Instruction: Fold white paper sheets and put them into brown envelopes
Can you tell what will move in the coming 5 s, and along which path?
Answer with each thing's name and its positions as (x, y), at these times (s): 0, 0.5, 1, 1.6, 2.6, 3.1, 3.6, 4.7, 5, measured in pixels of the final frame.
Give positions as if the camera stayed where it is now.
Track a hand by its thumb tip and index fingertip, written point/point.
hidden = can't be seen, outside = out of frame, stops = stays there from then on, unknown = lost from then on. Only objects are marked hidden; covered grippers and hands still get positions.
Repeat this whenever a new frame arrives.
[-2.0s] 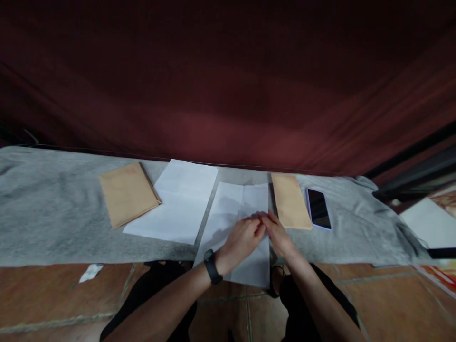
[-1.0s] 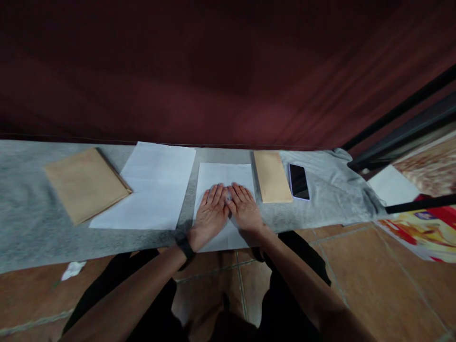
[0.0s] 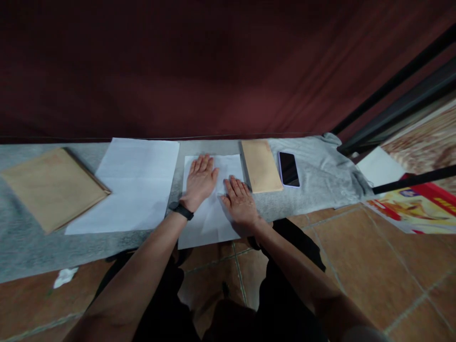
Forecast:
white paper sheet: (213, 196) (214, 196) (215, 193) (216, 193) (215, 192) (212, 185) (204, 175) (210, 192) (211, 193)
left hand: (217, 170)/(213, 159) (219, 164)/(217, 154) (220, 225)/(220, 203) (189, 234)/(205, 222) (189, 216)/(186, 220) (195, 203)/(189, 198) (171, 159)/(166, 159) (212, 196)/(212, 179) (213, 214)/(214, 195)
right hand: (222, 198)/(226, 181) (222, 197)/(227, 181) (223, 197)/(227, 181) (238, 202)/(226, 194) (243, 208)/(239, 208) (245, 190)/(242, 192) (252, 183)/(251, 169) (217, 213)/(214, 195) (228, 213)/(223, 197)

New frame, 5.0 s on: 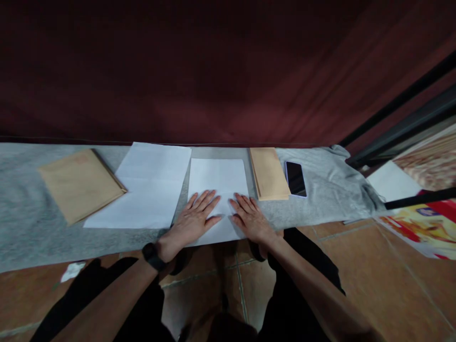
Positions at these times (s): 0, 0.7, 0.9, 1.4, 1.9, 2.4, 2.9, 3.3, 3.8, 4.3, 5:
white paper sheet: (219, 198) (220, 198) (221, 199) (219, 198) (220, 187) (219, 186) (221, 189) (220, 189) (218, 189) stops
left hand: (219, 218)/(221, 200) (196, 230)/(203, 228) (193, 232)/(201, 215) (195, 211)/(194, 214) (200, 190)/(193, 195) (197, 182)/(194, 187) (199, 183)/(195, 182) (200, 183)/(194, 182) (222, 192)/(222, 179) (216, 193)/(219, 179) (220, 191)/(221, 176)
right hand: (234, 218)/(230, 202) (253, 227)/(237, 216) (248, 220)/(238, 216) (248, 208)/(245, 214) (247, 193)/(248, 196) (244, 191)/(252, 178) (236, 197)/(238, 185) (223, 200)/(226, 185) (226, 197)/(226, 185) (220, 186)/(222, 176) (228, 185)/(237, 173)

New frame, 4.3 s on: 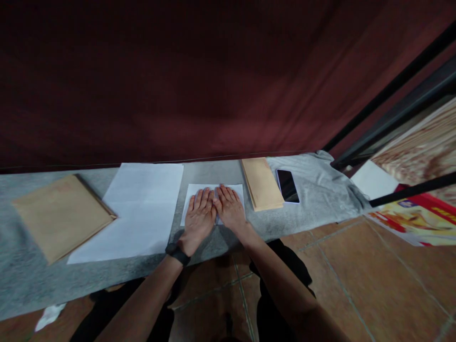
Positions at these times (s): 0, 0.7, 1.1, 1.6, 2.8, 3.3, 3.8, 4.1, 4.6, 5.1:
white paper sheet: (213, 204) (212, 205) (215, 204) (216, 204) (204, 197) (210, 195) (213, 212) (214, 217) stops
left hand: (212, 208)/(213, 193) (216, 206)/(215, 191) (211, 208)/(208, 193) (209, 209)/(208, 194) (188, 194)/(182, 191) (205, 211)/(201, 209) unknown
right hand: (215, 201)/(216, 189) (223, 199)/(231, 185) (225, 198)/(233, 186) (217, 206)/(221, 192) (228, 201)/(228, 186) (229, 201)/(230, 192) (235, 206)/(232, 197) (220, 219)/(218, 204) (223, 218)/(222, 203) (228, 219)/(229, 201)

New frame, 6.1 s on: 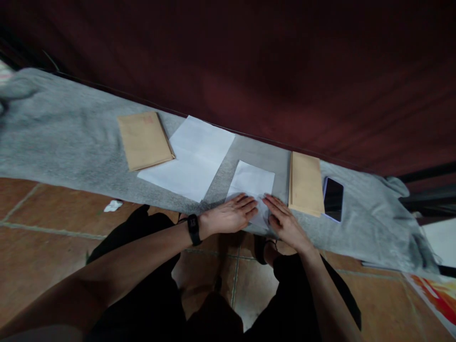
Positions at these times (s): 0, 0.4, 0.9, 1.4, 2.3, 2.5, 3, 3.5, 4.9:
white paper sheet: (249, 195) (249, 194) (252, 190) (252, 189) (256, 179) (274, 169) (249, 182) (249, 194) (249, 193)
left hand: (248, 221)/(258, 213) (249, 220)/(258, 211) (229, 208)/(245, 200) (234, 201)/(239, 199) (242, 180)/(240, 176) (246, 177)/(242, 172) (233, 168)/(233, 166) (237, 172)/(244, 170) (248, 198)/(252, 185)
right hand: (273, 218)/(262, 200) (268, 226)/(259, 208) (267, 220)/(259, 208) (269, 210)/(261, 203) (274, 192)/(270, 192) (289, 185)/(286, 185) (270, 197)/(267, 202) (263, 195)/(259, 185) (259, 195)/(259, 183)

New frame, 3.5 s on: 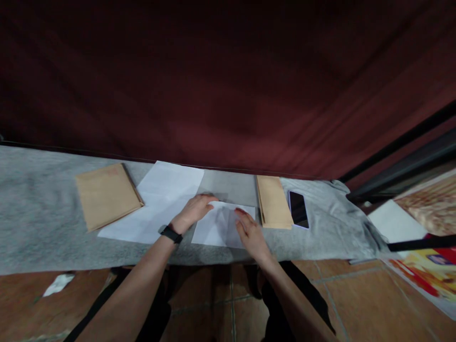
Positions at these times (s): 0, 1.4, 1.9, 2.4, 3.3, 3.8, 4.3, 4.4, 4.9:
left hand: (211, 205)/(218, 202) (225, 229)/(227, 215) (225, 238)/(233, 230) (234, 257)/(231, 230) (221, 217)/(225, 205) (222, 217)/(227, 205) (218, 214)/(221, 202) (218, 214)/(222, 201) (227, 227)/(229, 211)
right hand: (236, 223)/(232, 214) (234, 223)/(234, 211) (226, 216)/(221, 211) (221, 214)/(221, 203) (225, 228)/(225, 215) (229, 239)/(226, 223) (238, 250)/(230, 241) (238, 250)/(230, 241) (231, 225)/(230, 211)

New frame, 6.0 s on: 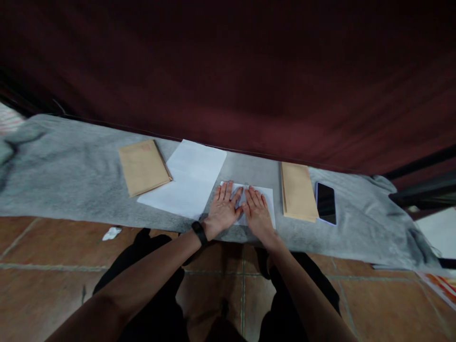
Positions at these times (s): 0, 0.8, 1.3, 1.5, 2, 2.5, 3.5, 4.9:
left hand: (242, 207)/(241, 189) (244, 207)/(241, 192) (258, 242)/(253, 217) (255, 237)/(253, 216) (248, 223)/(248, 205) (244, 207)/(245, 193) (251, 215)/(252, 199) (228, 177)/(230, 171)
right hand: (245, 204)/(245, 191) (248, 201)/(245, 190) (250, 199)/(245, 190) (250, 198)/(246, 189) (250, 198)/(248, 187) (248, 199)/(248, 187) (257, 205)/(261, 192) (253, 228)/(247, 227)

